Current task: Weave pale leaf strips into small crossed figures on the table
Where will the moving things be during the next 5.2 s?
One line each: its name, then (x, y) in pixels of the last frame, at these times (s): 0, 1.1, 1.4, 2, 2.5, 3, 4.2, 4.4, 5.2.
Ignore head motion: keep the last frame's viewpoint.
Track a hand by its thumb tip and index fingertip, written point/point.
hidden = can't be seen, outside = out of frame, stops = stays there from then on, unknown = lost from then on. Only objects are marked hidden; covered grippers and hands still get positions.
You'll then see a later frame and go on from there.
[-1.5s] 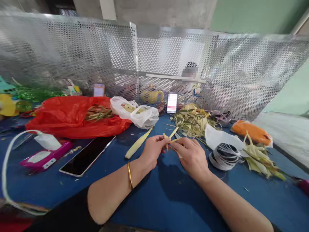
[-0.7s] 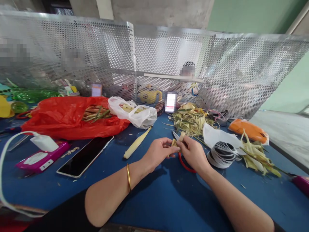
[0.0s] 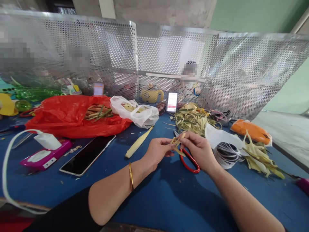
crossed figure of pale leaf strips: (176, 143) (177, 151) (180, 155) (181, 161) (182, 163) (177, 149) (172, 140) stops
left hand: (177, 145)/(177, 143) (176, 152)/(181, 150) (178, 157)/(182, 158) (183, 163)/(187, 165) (188, 167)/(183, 171) (182, 148)/(178, 154) (179, 142)/(176, 146) (178, 141)/(175, 146) (176, 139)/(171, 145)
right hand: (180, 138)/(179, 143) (178, 144)/(180, 146) (178, 144)/(181, 149) (183, 135)/(184, 143) (181, 136)/(185, 143) (180, 138)/(180, 145) (166, 159)/(169, 165) (165, 163)/(167, 170) (174, 149)/(177, 159)

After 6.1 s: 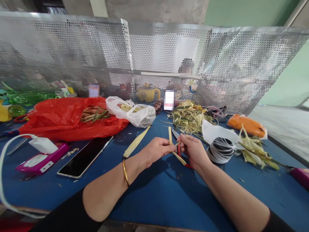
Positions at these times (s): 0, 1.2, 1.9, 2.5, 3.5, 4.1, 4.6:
crossed figure of pale leaf strips: (173, 148) (168, 137) (168, 137) (170, 137) (176, 149) (170, 141) (178, 162)
left hand: (179, 147)/(177, 153) (173, 135)/(173, 141) (173, 137)/(172, 135) (176, 138)/(175, 136) (183, 147)/(180, 152) (176, 139)/(175, 145) (180, 157)/(175, 170)
right hand: (179, 132)/(180, 142) (171, 152)/(163, 151) (171, 149)/(172, 158) (176, 149)/(179, 158) (177, 136)/(180, 145) (171, 147)/(179, 154) (173, 143)/(173, 146)

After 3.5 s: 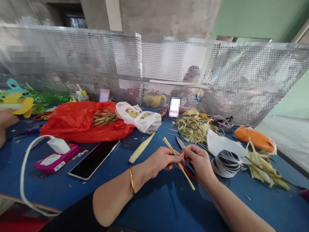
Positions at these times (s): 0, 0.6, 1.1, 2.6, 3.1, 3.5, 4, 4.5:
crossed figure of pale leaf strips: (180, 159) (174, 150) (182, 173) (174, 151) (173, 152) (176, 149) (178, 151) (172, 148)
left hand: (187, 158)/(184, 163) (180, 149)/(179, 155) (184, 167)/(178, 180) (179, 153)/(180, 154) (181, 151)/(179, 152) (183, 153)/(181, 152) (182, 154)/(182, 152) (174, 148)/(170, 145)
right hand: (182, 146)/(184, 155) (175, 157)/(183, 164) (177, 153)/(177, 155) (180, 155)/(179, 159) (178, 155)/(176, 159) (177, 156)/(172, 160) (179, 150)/(180, 155) (177, 157)/(169, 157)

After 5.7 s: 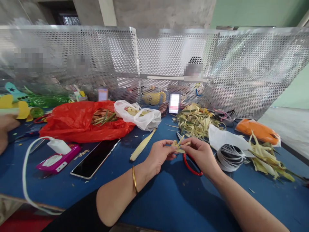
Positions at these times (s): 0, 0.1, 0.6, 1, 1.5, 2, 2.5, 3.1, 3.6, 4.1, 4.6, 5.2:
crossed figure of pale leaf strips: (177, 148) (177, 148) (177, 151) (178, 153) (178, 154) (179, 158) (182, 162) (182, 160) (181, 154) (173, 144) (175, 143) (171, 143)
left hand: (177, 147)/(176, 144) (177, 148)/(175, 145) (177, 152)/(175, 149) (179, 154)/(176, 151) (179, 155)/(176, 150) (181, 160)/(180, 150) (185, 163)/(182, 167) (187, 161)/(183, 169) (185, 154)/(182, 161) (180, 146)/(178, 150) (184, 150)/(180, 151) (177, 142)/(176, 144)
right hand: (181, 145)/(181, 146) (181, 144)/(180, 145) (180, 148)/(180, 152) (182, 151)/(180, 155) (181, 152)/(181, 147) (178, 153)/(180, 152) (179, 148)/(183, 153) (179, 145)/(183, 151) (183, 143)/(187, 151) (177, 157)/(173, 158) (177, 154)/(176, 160) (175, 152)/(175, 148)

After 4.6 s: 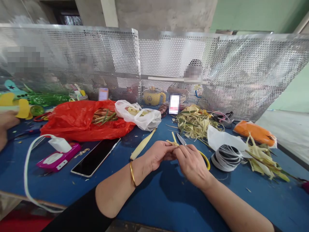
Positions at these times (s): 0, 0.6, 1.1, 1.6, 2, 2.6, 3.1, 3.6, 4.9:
crossed figure of pale leaf strips: (175, 143) (171, 142) (172, 142) (173, 143) (175, 147) (180, 159) (178, 150) (179, 155) (173, 141)
left hand: (183, 149)/(179, 150) (177, 142)/(175, 144) (173, 139)/(175, 141) (179, 145)/(177, 147) (180, 149)/(179, 148) (186, 159)/(180, 165) (182, 145)/(180, 155) (184, 153)/(182, 159) (175, 140)/(176, 141)
right hand: (177, 153)/(176, 159) (175, 151)/(175, 147) (176, 150)/(176, 150) (177, 153)/(177, 161) (181, 145)/(180, 143) (179, 149)/(181, 154) (188, 136)/(187, 142) (181, 143)/(184, 152) (182, 145)/(181, 144)

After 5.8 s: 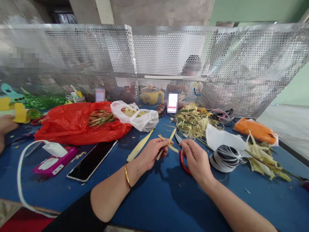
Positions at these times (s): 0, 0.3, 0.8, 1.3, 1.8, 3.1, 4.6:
crossed figure of pale leaf strips: (168, 144) (173, 147) (173, 149) (170, 150) (163, 154) (165, 161) (165, 161)
pale leaf husk: (190, 107) (190, 107) (190, 107) (190, 107) (190, 106) (201, 112) (195, 112)
left hand: (171, 141)/(172, 145) (176, 144)/(176, 147) (176, 147)/(176, 149) (173, 147)/(170, 155) (165, 138)/(163, 133) (203, 114)/(203, 119) (194, 113)/(189, 116)
right hand: (181, 144)/(178, 148) (176, 150)/(173, 153) (174, 150)/(173, 158) (192, 124)/(189, 123) (191, 106)/(193, 104) (201, 110)/(201, 114) (195, 111)/(199, 112)

